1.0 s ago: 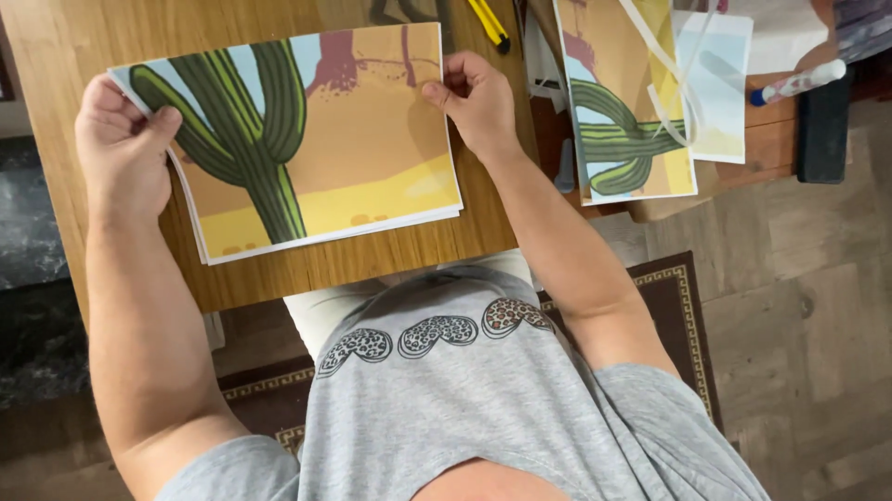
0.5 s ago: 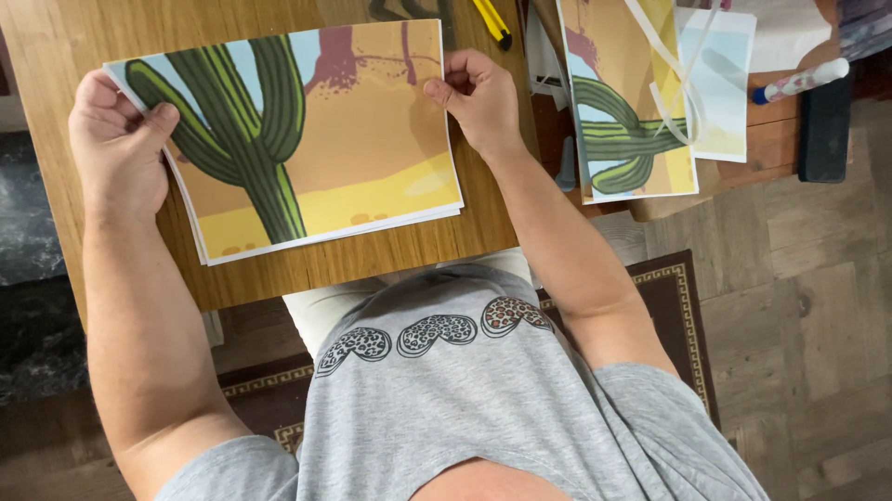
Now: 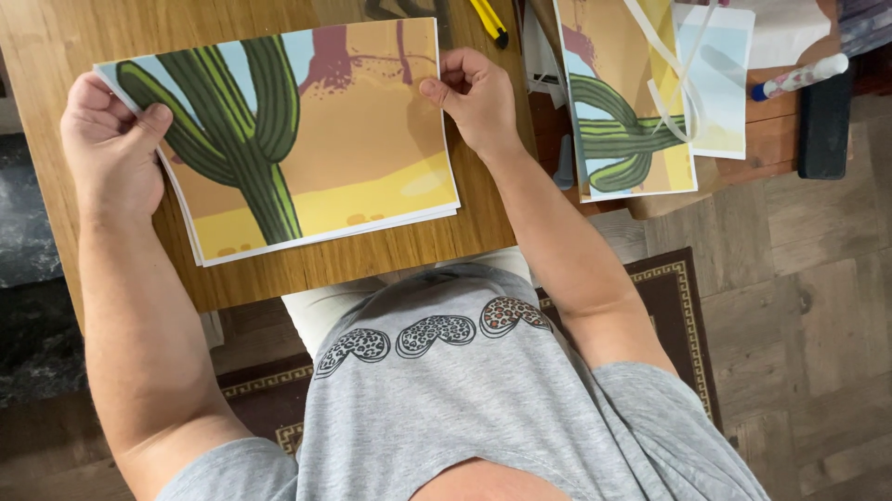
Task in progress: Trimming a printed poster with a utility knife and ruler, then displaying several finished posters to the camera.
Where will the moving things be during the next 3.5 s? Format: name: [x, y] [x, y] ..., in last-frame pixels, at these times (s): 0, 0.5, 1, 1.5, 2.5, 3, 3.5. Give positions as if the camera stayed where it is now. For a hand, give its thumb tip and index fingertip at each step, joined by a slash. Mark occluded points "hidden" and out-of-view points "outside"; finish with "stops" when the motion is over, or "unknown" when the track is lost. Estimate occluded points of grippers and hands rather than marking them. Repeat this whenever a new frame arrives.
cactus desert print sheet: [297, 135] [296, 133] [291, 136] [294, 134] [290, 157] [288, 160] [278, 163]
stack of desert landscape prints: hidden hidden hidden [185, 211] [226, 53] [246, 51] [184, 66]
left hand: [170, 103]/[138, 91] [166, 103]/[133, 89] [156, 100]/[128, 84] [142, 100]/[122, 111] [71, 41]/[55, 41] [70, 13]/[66, 28] outside
right hand: [418, 83]/[429, 74] [418, 84]/[429, 74] [421, 84]/[430, 70] [426, 81]/[440, 65] [430, 85]/[445, 75] [430, 90]/[435, 61] [433, 85]/[439, 54]

